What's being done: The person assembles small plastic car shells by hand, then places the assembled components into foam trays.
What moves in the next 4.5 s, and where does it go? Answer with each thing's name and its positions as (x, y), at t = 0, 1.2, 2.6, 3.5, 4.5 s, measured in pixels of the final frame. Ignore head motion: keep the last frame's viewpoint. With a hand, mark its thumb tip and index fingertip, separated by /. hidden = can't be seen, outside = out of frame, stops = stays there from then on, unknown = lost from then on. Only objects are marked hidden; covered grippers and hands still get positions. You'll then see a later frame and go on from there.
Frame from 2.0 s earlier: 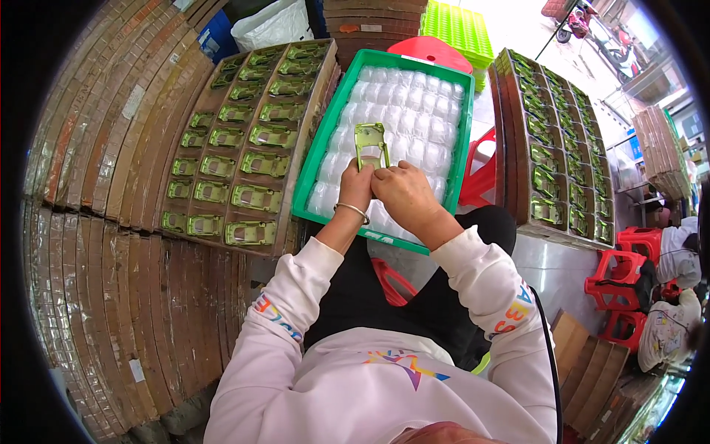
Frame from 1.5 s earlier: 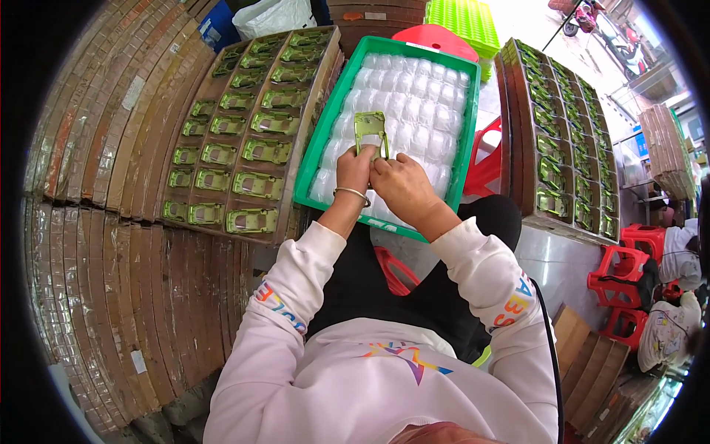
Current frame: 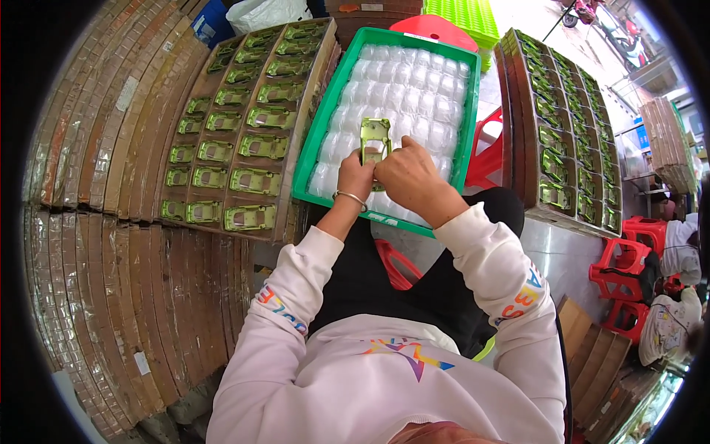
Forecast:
green toy car shell: (376, 147) (371, 154) (246, 115) (199, 98) hidden
left hand: (369, 160)/(371, 152) (367, 159)/(363, 147) (225, 132)/(220, 128) (186, 97)/(176, 98) (212, 75)/(212, 74)
right hand: (392, 175)/(393, 180) (374, 170)/(375, 155) (367, 175)/(364, 163) (391, 189)/(385, 189) (385, 192)/(378, 188)

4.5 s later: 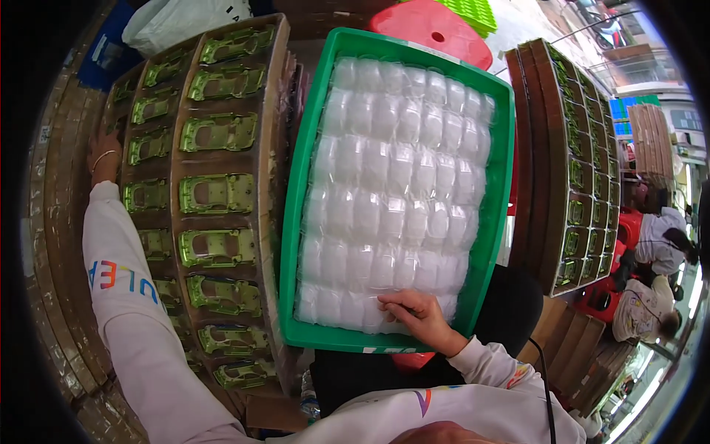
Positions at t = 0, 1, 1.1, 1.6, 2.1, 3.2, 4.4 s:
green toy car shell: (114, 124) (110, 215) (162, 286) (354, 354) (390, 362) (408, 381) (404, 368)
clear plastic windshield piece: hidden hidden hidden (441, 327) (404, 389) (401, 374) hidden
left hand: (111, 138)/(113, 130) (82, 207)/(97, 177) (125, 256)/(143, 214) (301, 325)/(353, 296) (338, 334)/(385, 305) (360, 345)/(401, 324) (356, 328)/(396, 306)
right hand: (392, 308)/(381, 301) (424, 175)/(428, 142) (426, 173)/(428, 140) (456, 329)/(456, 321) (429, 390)/(424, 395) (418, 387)/(409, 385) (416, 377)/(404, 375)

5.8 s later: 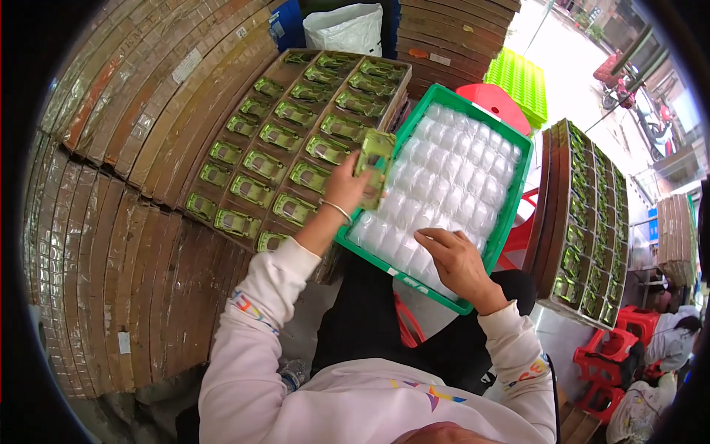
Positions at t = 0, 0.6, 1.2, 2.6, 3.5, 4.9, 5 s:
green toy car shell: (373, 168) (273, 81) (268, 73) hidden (293, 77) stops
green toy car shell: (300, 58) (300, 58) (300, 58) (284, 73) (382, 260) (415, 242) (412, 239)
clear plastic windshield piece: hidden hidden hidden hidden (438, 223) (429, 253) (431, 255)
left hand: (366, 175)/(365, 159) (264, 88)/(263, 82) (249, 71)/(243, 65) (276, 67)/(278, 76) (371, 252)/(395, 249) (398, 217)/(433, 221) (391, 219)/(425, 216)
right hand: (438, 257)/(418, 238) (432, 248)/(424, 234) (433, 264)/(418, 247) (429, 255)/(418, 240) (433, 235)/(442, 215) (445, 283)/(444, 270) (446, 284)/(447, 273)

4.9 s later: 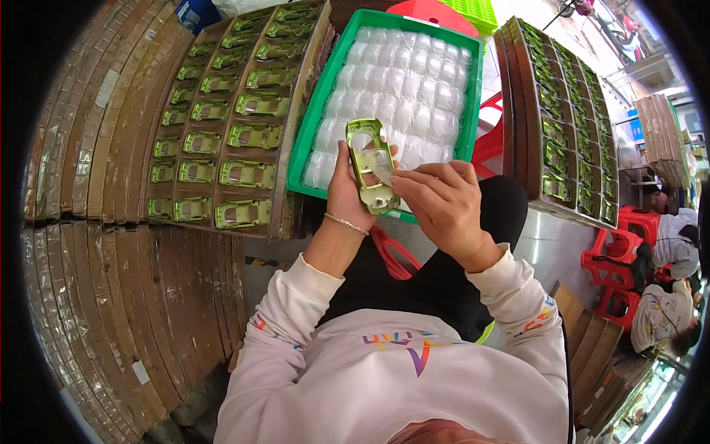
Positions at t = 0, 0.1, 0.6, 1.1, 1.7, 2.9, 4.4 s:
green toy car shell: (372, 165) (367, 163) (387, 176) (382, 170) (379, 166) (386, 170) (374, 162)
clear plastic windshield piece: (378, 168) (380, 170) (371, 192) (388, 190) (382, 179) (387, 182) hidden
left hand: (340, 141)/(381, 135) (334, 146)/(371, 133) (344, 162)/(374, 150) (362, 170)/(388, 142) (349, 146)/(384, 141) (356, 148)/(394, 148) (354, 140)/(382, 143)
right hand: (408, 197)/(401, 182) (409, 198)/(404, 185) (396, 210)/(392, 197) (411, 216)/(406, 200) (404, 211)/(396, 191) (407, 210)/(398, 195) (397, 202)/(389, 187)

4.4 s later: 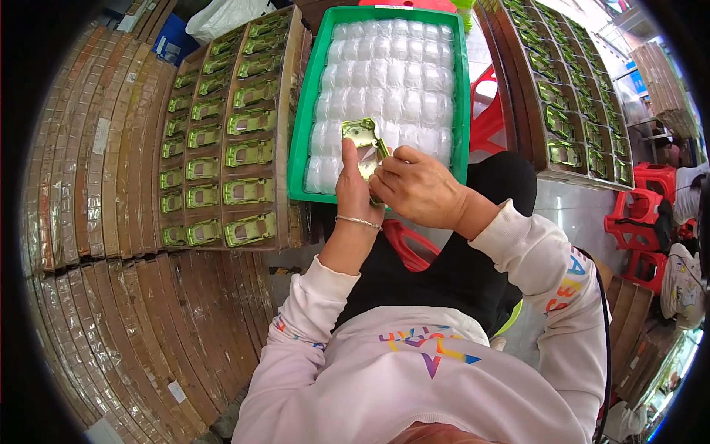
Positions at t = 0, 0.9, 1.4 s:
green toy car shell: (366, 159) (373, 149) (362, 142)
left hand: (342, 141)/(373, 138) (348, 130)/(379, 129) (360, 136)/(371, 132)
right hand: (394, 196)/(384, 182) (394, 192)/(378, 177) (383, 185)/(372, 175)

